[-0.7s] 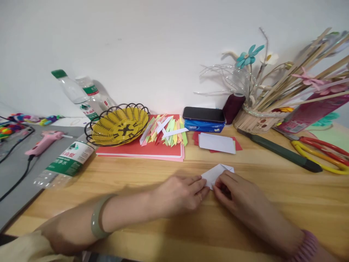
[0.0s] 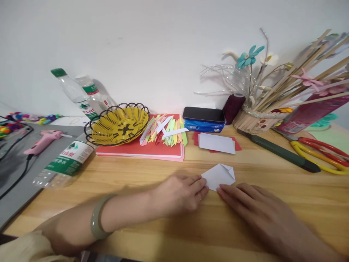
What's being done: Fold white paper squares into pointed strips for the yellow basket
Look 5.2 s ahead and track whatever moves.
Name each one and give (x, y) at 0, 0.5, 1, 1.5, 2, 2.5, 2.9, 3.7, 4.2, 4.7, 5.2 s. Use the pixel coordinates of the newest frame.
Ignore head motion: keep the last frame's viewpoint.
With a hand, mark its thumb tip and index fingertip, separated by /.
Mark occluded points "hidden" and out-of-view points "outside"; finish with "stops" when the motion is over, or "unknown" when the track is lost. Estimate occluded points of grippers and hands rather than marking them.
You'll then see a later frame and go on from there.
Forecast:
white paper folded into a pointed strip: (219, 176) (216, 187) (219, 206) (216, 206) (215, 207) (216, 207) (217, 208) (218, 208) (214, 189) stops
left hand: (202, 193)/(204, 188) (206, 194)/(207, 187) (199, 189)/(206, 187) (197, 188)/(204, 187) (198, 187)/(204, 186) (205, 193)/(205, 188) (205, 192)/(212, 186) (205, 192)/(210, 186) (205, 192)/(202, 184) (204, 190)/(200, 191) (204, 196)/(203, 190)
right hand: (242, 203)/(218, 193) (220, 221)/(203, 206) (217, 180)/(220, 185) (220, 184)/(214, 186) (226, 192)/(214, 191) (219, 188)/(215, 192) (223, 191)/(214, 192) (239, 200)/(222, 195) (231, 211)/(217, 203) (239, 200)/(226, 199) (236, 196)/(230, 201)

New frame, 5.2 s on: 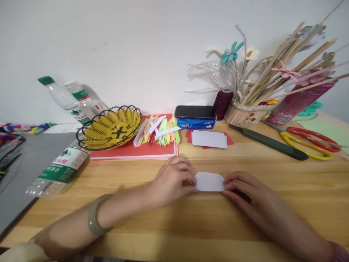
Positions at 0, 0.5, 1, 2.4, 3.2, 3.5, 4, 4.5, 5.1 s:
white paper folded into a pointed strip: (209, 182) (209, 181) (210, 182) (211, 182) (210, 182) (216, 180) (217, 180) stops
left hand: (198, 191)/(196, 185) (200, 188)/(197, 187) (200, 186)/(197, 185) (197, 189)/(197, 190) (193, 193)/(191, 196) (198, 197)/(194, 196) (201, 193)/(206, 184) (197, 194)/(206, 184) (198, 191)/(203, 184)
right hand: (227, 188)/(223, 194) (225, 186)/(225, 193) (225, 186)/(226, 193) (232, 211)/(209, 191) (223, 203)/(205, 190) (234, 205)/(213, 190) (237, 207)/(217, 194) (258, 214)/(231, 195) (263, 210)/(238, 195)

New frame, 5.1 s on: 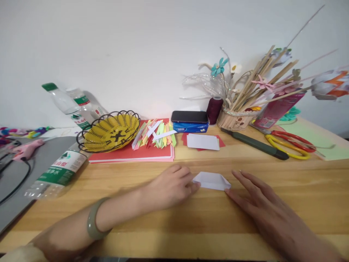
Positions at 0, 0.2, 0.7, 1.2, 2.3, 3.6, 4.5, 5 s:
white paper folded into a pointed strip: (211, 180) (208, 176) (202, 176) (199, 180) (199, 179) (197, 177) stops
left hand: (193, 189)/(197, 182) (188, 177)/(195, 170) (196, 188)/(197, 187) (191, 188)/(187, 183) (190, 181)/(186, 182) (188, 177)/(186, 180) (187, 185)/(194, 178) (182, 185)/(193, 179)
right hand: (250, 204)/(228, 192) (237, 209)/(215, 191) (218, 177)/(202, 165) (219, 189)/(207, 181) (215, 186)/(207, 182) (208, 175)/(210, 180) (214, 184)/(198, 175) (218, 186)/(199, 176)

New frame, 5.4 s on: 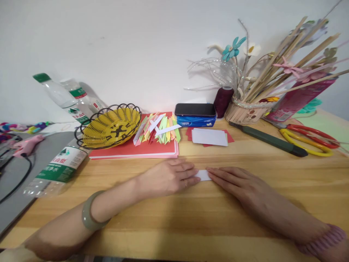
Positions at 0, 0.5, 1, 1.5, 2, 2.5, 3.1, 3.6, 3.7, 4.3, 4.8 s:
white paper folded into a pointed strip: (203, 175) (205, 175) (204, 175) (207, 175) (204, 176) (207, 174) (206, 172) (204, 172) (203, 172) (210, 171) (201, 181)
left hand: (189, 183)/(198, 179) (191, 183)/(199, 179) (191, 186)/(200, 179) (186, 186)/(199, 180) (188, 182)/(194, 181) (202, 180)/(198, 181) (195, 169)/(197, 172) (192, 167)/(194, 168) (193, 168)/(198, 168) (198, 171)/(195, 175) (200, 181)/(195, 183)
right hand: (231, 187)/(208, 176) (221, 199)/(211, 175) (214, 219)/(208, 176) (225, 209)/(213, 175) (224, 209)/(214, 176) (219, 183)/(211, 178) (214, 168)/(215, 174) (214, 166)/(218, 172) (215, 166)/(217, 171) (221, 169)/(216, 172) (209, 184)/(204, 189)

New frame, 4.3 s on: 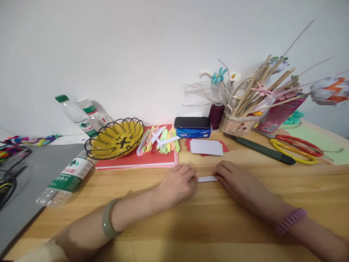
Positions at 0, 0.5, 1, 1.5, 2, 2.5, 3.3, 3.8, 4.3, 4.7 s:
white paper folded into a pointed strip: (207, 179) (199, 189) (203, 185) (207, 185) (206, 181) (207, 182) (160, 133) stops
white paper sheet: (206, 147) (206, 147) (206, 147) (206, 147) (206, 147) (206, 147) (205, 146) (207, 147) (208, 186) (212, 194)
left hand: (195, 180)/(194, 183) (197, 189)/(193, 191) (192, 184)/(190, 187) (203, 187)/(196, 190) (193, 186)/(192, 187) (196, 185)/(187, 193) (172, 148)/(173, 145) (186, 167)/(186, 167) (192, 188)/(192, 191) (205, 208)/(197, 206)
right hand: (217, 177)/(213, 180) (206, 192)/(202, 197) (235, 181)/(249, 199) (218, 179)/(221, 195) (233, 170)/(229, 173) (225, 175)/(231, 184) (216, 155)/(210, 148) (213, 152)/(212, 154) (226, 195)/(209, 193) (225, 200)/(217, 204)

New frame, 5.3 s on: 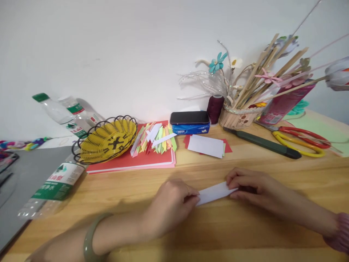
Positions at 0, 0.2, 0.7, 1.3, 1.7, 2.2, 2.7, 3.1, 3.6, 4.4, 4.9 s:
white paper sheet: (215, 193) (214, 192) (213, 193) (212, 193) (212, 191) (214, 199) (213, 198) (213, 198) (213, 197) (211, 185) (214, 177)
left hand: (195, 196)/(202, 202) (194, 196)/(199, 198) (193, 196)/(197, 197) (193, 194)/(196, 199) (192, 191)/(194, 195) (193, 204)/(198, 204) (190, 200)/(193, 204) (191, 199)/(193, 204) (198, 204)/(203, 200) (177, 197)/(191, 190) (205, 200)/(214, 184)
right hand: (230, 193)/(230, 197) (227, 190)/(230, 195) (224, 185)/(237, 195) (226, 185)/(232, 193) (224, 183)/(233, 190) (227, 190)/(235, 200) (227, 190)/(235, 197) (227, 190)/(235, 197) (227, 189)/(239, 198) (224, 211)/(215, 185) (226, 211)/(215, 178)

